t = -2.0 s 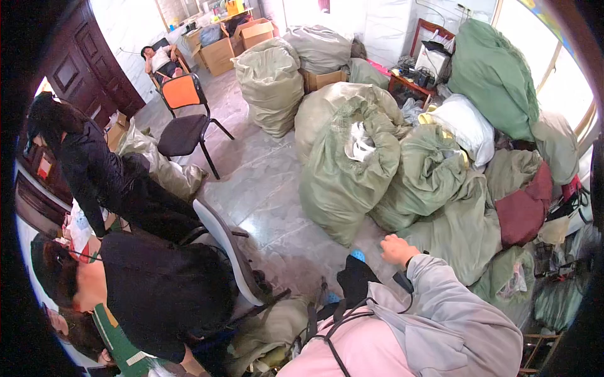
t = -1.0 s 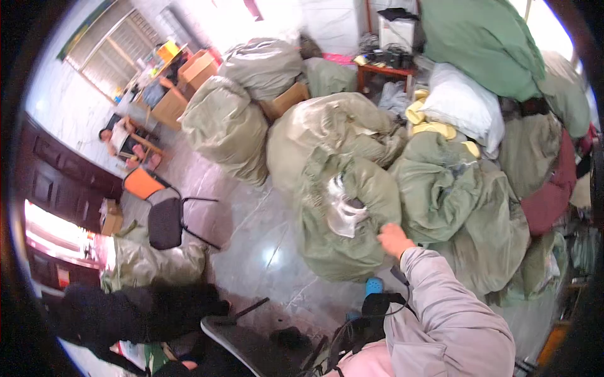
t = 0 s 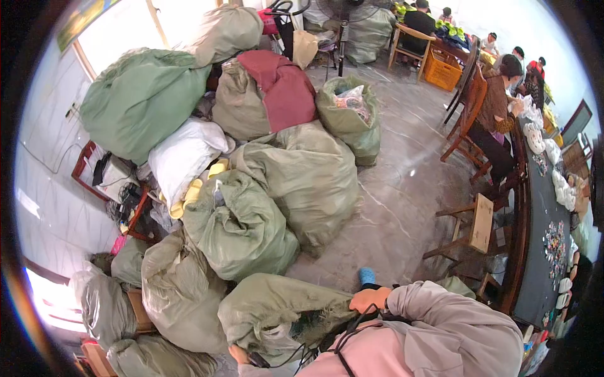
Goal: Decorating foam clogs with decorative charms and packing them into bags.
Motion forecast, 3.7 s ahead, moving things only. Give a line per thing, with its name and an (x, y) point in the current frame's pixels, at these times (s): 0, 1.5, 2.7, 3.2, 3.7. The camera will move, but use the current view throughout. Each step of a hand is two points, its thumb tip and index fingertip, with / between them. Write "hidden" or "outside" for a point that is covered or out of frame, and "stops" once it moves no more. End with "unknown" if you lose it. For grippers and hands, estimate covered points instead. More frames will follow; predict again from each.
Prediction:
green woven sack of white clogs: (281, 316) (370, 204) (431, 173) (464, 172) (466, 176)
left hand: (231, 345)/(230, 340) (352, 191)/(351, 184) (438, 128)/(437, 125) (459, 125)/(459, 124) (431, 152)/(425, 153)
right hand: (357, 313)/(354, 310) (425, 189)/(422, 189) (487, 174)/(486, 175) (510, 153)/(509, 152) (481, 185)/(482, 188)

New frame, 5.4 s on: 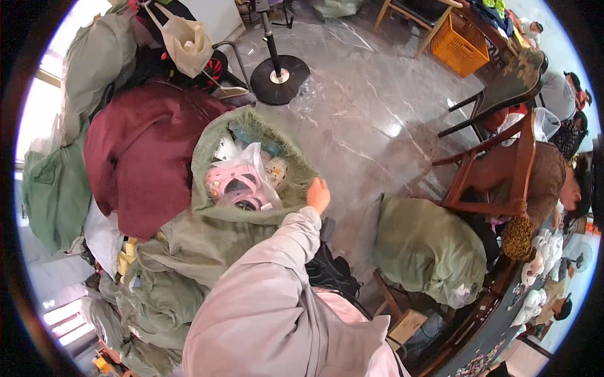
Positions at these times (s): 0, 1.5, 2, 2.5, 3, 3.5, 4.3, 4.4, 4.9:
green woven sack of pink clogs: (250, 170) (398, 237) (357, 229) (372, 243) (342, 232) (346, 231) (351, 225) (361, 229) (427, 259)
left hand: (319, 179)/(313, 182) (422, 257)/(422, 246) (325, 198)/(323, 192) (355, 217)/(354, 207) (271, 214)/(261, 214) (275, 224)/(269, 226) (257, 187)/(258, 193) (273, 174)/(278, 180) (393, 146)/(397, 151)
right hand: (391, 345)/(393, 343) (318, 373)/(316, 373) (318, 366)/(316, 365) (302, 362)/(300, 361) outside outside (357, 266)/(356, 264) (362, 272)/(361, 272) (348, 289)/(348, 287)

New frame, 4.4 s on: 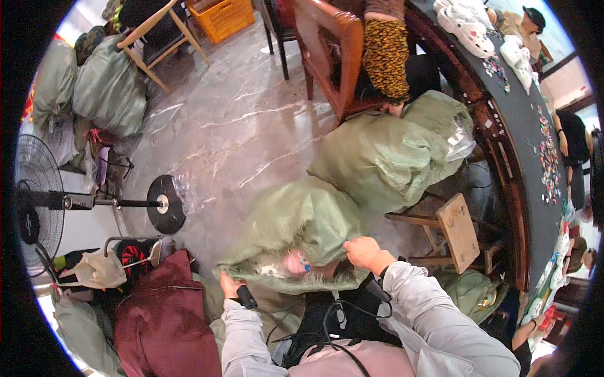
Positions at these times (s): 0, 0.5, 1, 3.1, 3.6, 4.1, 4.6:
green woven sack of pink clogs: (294, 238) (363, 220) (372, 225) (441, 230) stops
left hand: (222, 269)/(231, 267) (211, 169)/(220, 164) (258, 195)/(255, 197) (409, 212)/(399, 207) (517, 192)/(516, 176) (517, 192)/(517, 180) unknown
right hand: (350, 253)/(352, 253) (352, 284)/(352, 282) (358, 273)/(358, 268) (495, 324)/(501, 320) (525, 271)/(532, 269) (526, 273)/(530, 269) unknown

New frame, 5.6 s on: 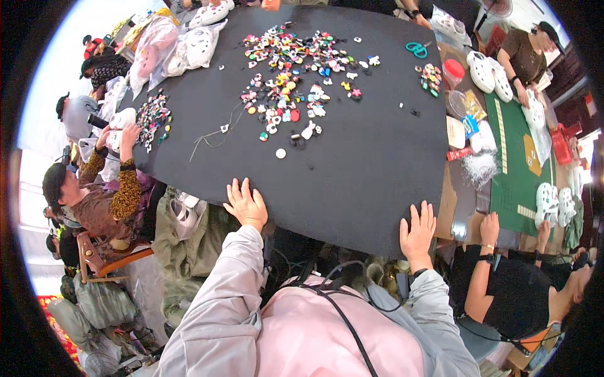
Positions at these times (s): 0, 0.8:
left hand: (255, 192)/(245, 179) (217, 174)/(209, 155)

